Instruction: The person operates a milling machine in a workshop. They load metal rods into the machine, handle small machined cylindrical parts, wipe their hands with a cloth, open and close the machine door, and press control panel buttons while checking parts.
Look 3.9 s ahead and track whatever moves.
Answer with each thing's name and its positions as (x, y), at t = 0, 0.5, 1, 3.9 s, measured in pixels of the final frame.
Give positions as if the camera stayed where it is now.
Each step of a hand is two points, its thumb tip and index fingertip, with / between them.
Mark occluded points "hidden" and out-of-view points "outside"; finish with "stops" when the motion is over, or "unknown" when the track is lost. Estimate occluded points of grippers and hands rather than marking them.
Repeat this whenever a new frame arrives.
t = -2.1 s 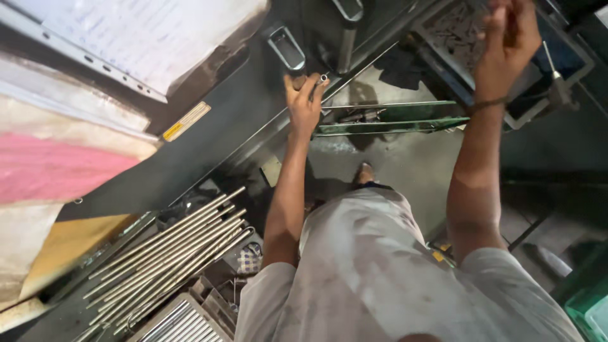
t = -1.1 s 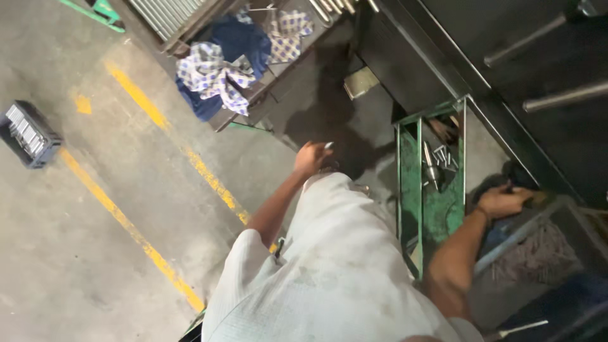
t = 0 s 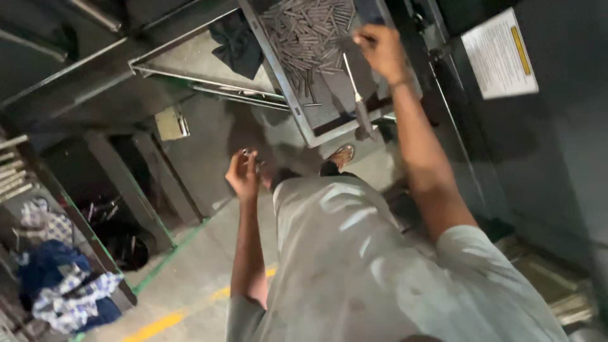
small shiny machined metal sleeve: (246, 153) (245, 161) (475, 107) hidden
short dull metal rod blank: hidden (312, 6) (446, 135) hidden
left hand: (253, 151)/(248, 150) (256, 158)/(249, 156) (483, 116)/(480, 101) unknown
right hand: (350, 36)/(353, 29) (304, 17)/outside (446, 146)/(445, 133) outside

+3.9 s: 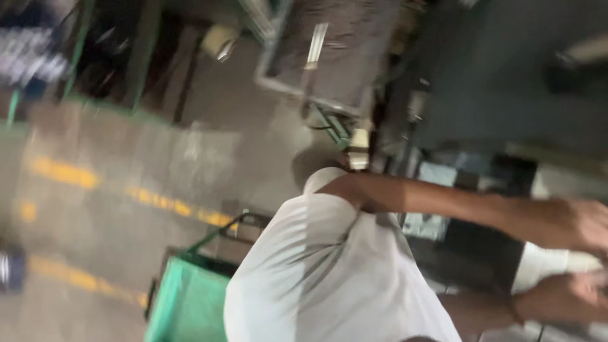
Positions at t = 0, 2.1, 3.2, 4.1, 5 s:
small shiny machined metal sleeve: hidden (526, 252) hidden (174, 92) (174, 101)
small shiny machined metal sleeve: hidden (526, 273) hidden hidden (185, 106)
air blow gun with long thin nozzle: (310, 74) (310, 74) (310, 74) (304, 52) (196, 88)
sliding machine door with window and bar handle: hidden outside (538, 242) hidden hidden
right hand: outside/(607, 270) outside/(512, 328) (338, 338)/outside (318, 72)/(332, 56) (217, 103)/(225, 98)

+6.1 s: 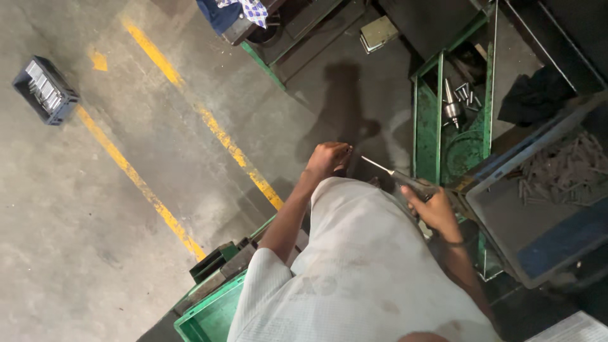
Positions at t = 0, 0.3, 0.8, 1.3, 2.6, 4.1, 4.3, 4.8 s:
small shiny machined metal sleeve: hidden hidden hidden hidden (396, 333) hidden hidden outside
air blow gun with long thin nozzle: (407, 181) (406, 181) (417, 180) (445, 194) hidden hidden hidden hidden
thin metal plug gauge: hidden hidden hidden hidden hidden (273, 278) (258, 321) outside
left hand: (348, 157)/(344, 153) (347, 160)/(347, 153) (352, 155)/(355, 147) (401, 151)/(409, 147) (399, 341)/outside outside outside outside
right hand: (404, 189)/(404, 189) (405, 190)/(404, 189) (413, 188)/(413, 189) (438, 202)/(441, 209) (268, 293)/(261, 282) (275, 275)/(275, 271) (265, 312)/(266, 310) outside

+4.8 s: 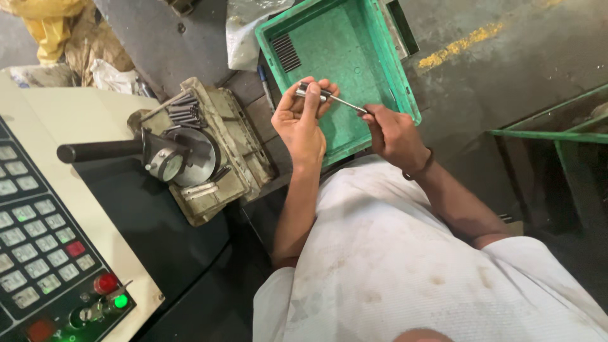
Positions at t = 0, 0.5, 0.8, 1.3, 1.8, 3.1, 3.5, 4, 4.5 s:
small shiny machined metal sleeve: (309, 94) (296, 99) (290, 103) (260, 114) (282, 151) hidden hidden hidden hidden
small shiny machined metal sleeve: (315, 89) (302, 94) (293, 98) (261, 109) (284, 144) (197, 151) (194, 151) (299, 66) (296, 65)
thin metal plug gauge: (355, 107) (339, 103) (329, 105) (335, 110) hidden hidden hidden hidden hidden
left hand: (312, 86)/(312, 79) (300, 91)/(300, 86) (292, 96)/(294, 92) (265, 106)/(266, 100) (290, 145)/(283, 143) (298, 213)/(297, 215) (306, 215)/(303, 217) (309, 210)/(309, 216) (312, 186)/(309, 190)
right hand: (364, 118)/(365, 110) (354, 104)/(353, 112) (345, 102)/(344, 118) (346, 114)/(351, 122) (298, 152)/(284, 136) (199, 151)/(198, 145) (200, 151)/(197, 144) (306, 70)/(299, 65) (300, 68)/(292, 68)

